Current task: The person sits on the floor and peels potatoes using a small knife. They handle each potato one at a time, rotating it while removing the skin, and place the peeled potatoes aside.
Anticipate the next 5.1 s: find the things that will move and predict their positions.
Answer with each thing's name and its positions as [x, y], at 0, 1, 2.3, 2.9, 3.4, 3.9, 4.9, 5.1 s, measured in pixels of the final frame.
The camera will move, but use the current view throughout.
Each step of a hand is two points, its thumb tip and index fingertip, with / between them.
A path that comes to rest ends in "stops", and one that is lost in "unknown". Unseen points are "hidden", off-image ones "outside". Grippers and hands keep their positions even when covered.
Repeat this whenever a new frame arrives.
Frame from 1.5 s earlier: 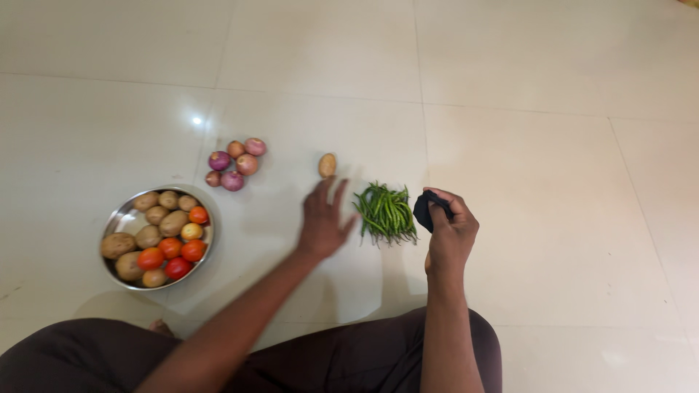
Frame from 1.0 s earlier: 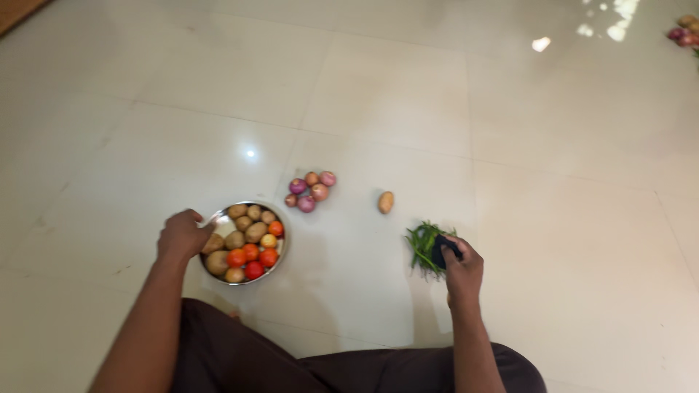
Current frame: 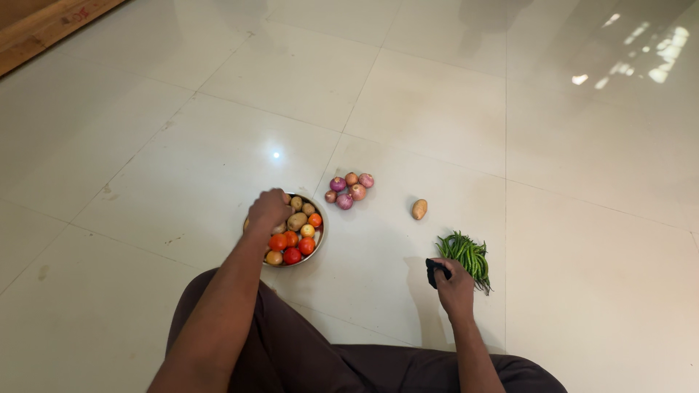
black cloth: [436, 272] [436, 268] [410, 280] [408, 274] [408, 276] [411, 280] [422, 276] [424, 281]
brown potato: [296, 221] [333, 218] [388, 274] [402, 259] [404, 263] [400, 260] [402, 268] [409, 278]
left hand: [292, 212]/[284, 204] [330, 224]/[331, 211] [400, 268]/[400, 272] [400, 271]/[402, 250] [405, 283]/[402, 253] [405, 276]/[402, 251] [405, 276]/[403, 265] [411, 289]/[410, 266]
right hand: [439, 269]/[435, 260] [440, 262]/[439, 254] [413, 276]/[411, 263] [411, 280]/[410, 264] [416, 287]/[408, 272] [416, 286]/[410, 268] [419, 282]/[412, 268] [426, 278]/[416, 263]

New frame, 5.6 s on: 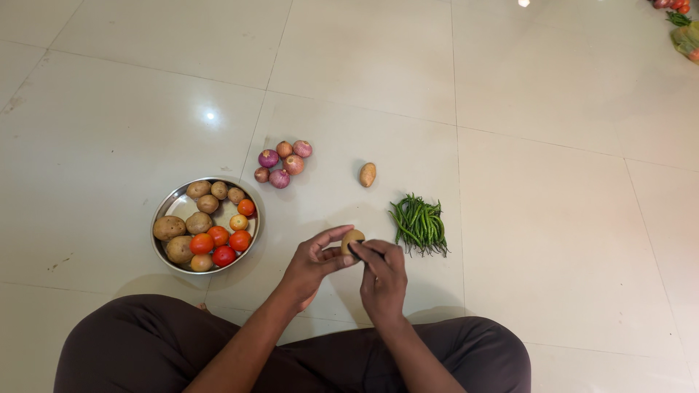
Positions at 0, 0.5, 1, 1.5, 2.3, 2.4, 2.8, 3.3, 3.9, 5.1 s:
black cloth: [357, 250] [365, 258] [370, 254] [363, 248] [372, 250] [371, 250] [357, 254] stops
right hand: [367, 258]/[355, 244] [370, 259]/[359, 239] [376, 257]/[363, 237] [370, 254]/[360, 237] [377, 249]/[372, 232] [375, 250]/[370, 231] [363, 259]/[353, 242] [363, 262]/[350, 246] [372, 254]/[360, 238] [367, 260]/[354, 243]

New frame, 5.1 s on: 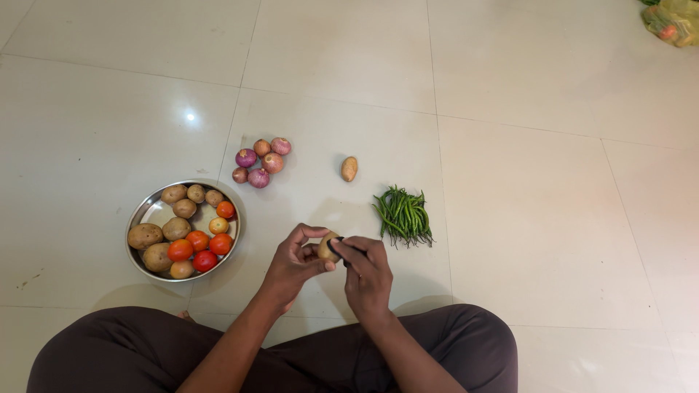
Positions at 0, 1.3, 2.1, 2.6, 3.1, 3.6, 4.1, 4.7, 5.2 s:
black cloth: [340, 247] [335, 247] [349, 252] [343, 263] [351, 251] [341, 261] [353, 247] [345, 240] [347, 241]
left hand: [336, 267]/[328, 237] [335, 268]/[331, 226] [323, 252]/[334, 225] [326, 256]/[330, 229] [335, 269]/[336, 232] [333, 266]/[327, 229] [338, 271]/[338, 230] [333, 269]/[338, 227] [328, 269]/[339, 230]
right hand: [351, 255]/[336, 239] [343, 261]/[330, 249] [357, 255]/[345, 236] [348, 261]/[340, 241] [354, 250]/[345, 233] [345, 261]/[336, 243] [359, 249]/[350, 228] [353, 252]/[341, 234] [356, 250]/[344, 231]

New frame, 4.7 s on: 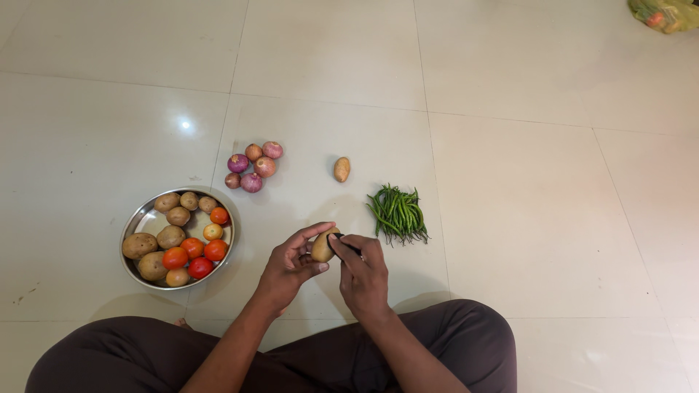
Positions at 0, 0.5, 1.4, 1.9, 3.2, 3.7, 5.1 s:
black cloth: [337, 240] [339, 241] [336, 245] [337, 255] [343, 247] [343, 248] [346, 255]
left hand: [327, 269]/[330, 227] [322, 270]/[331, 230] [324, 263]/[327, 234] [323, 263]/[321, 231] [325, 264]/[325, 231] [318, 250]/[320, 234] [322, 261]/[324, 233]

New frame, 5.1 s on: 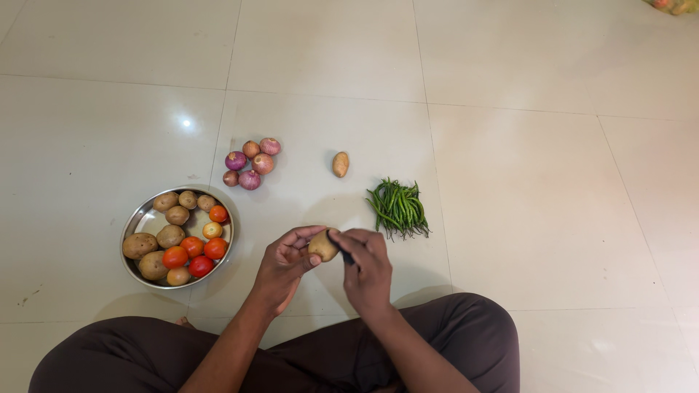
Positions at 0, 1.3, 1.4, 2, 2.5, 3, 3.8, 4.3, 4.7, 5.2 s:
black cloth: [345, 252] [337, 258] [328, 251] [340, 251] [348, 245] [347, 244] [346, 243] [329, 242] [327, 242] [331, 248]
right hand: [348, 250]/[334, 231] [343, 255]/[330, 237] [335, 259]/[321, 245] [343, 252]/[332, 232] [352, 246]/[335, 227] [332, 258]/[316, 243] [349, 242]/[333, 224] [340, 252]/[326, 232] stops

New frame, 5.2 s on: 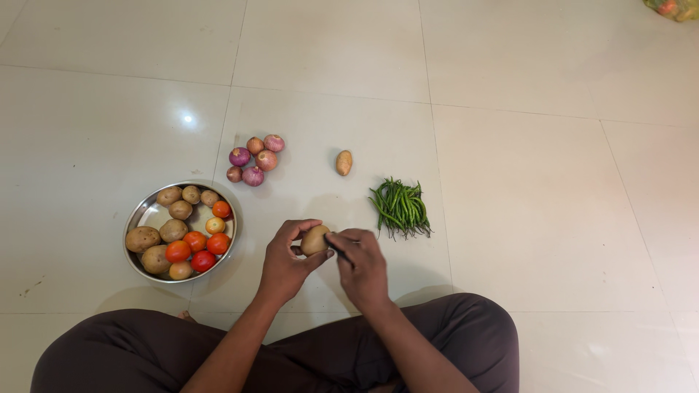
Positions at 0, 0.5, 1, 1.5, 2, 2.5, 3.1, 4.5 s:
black cloth: [335, 246] [328, 243] [340, 241] [342, 229] [342, 246] [345, 238] [355, 239] [343, 243]
brown potato: [315, 240] [315, 240] [318, 234] [326, 237] [319, 236] [331, 245] [336, 245] [328, 247]
left hand: [330, 255]/[321, 225] [328, 252]/[317, 226] [326, 250]/[322, 219] [329, 255]/[328, 222] [318, 243]/[318, 220] [328, 260]/[329, 224] stops
right hand: [342, 251]/[332, 234] [338, 251]/[324, 238] [348, 245]/[337, 227] [354, 237]/[342, 218] [345, 248]/[336, 227] [351, 242]/[338, 222] [357, 242]/[339, 222] [351, 245]/[338, 226]

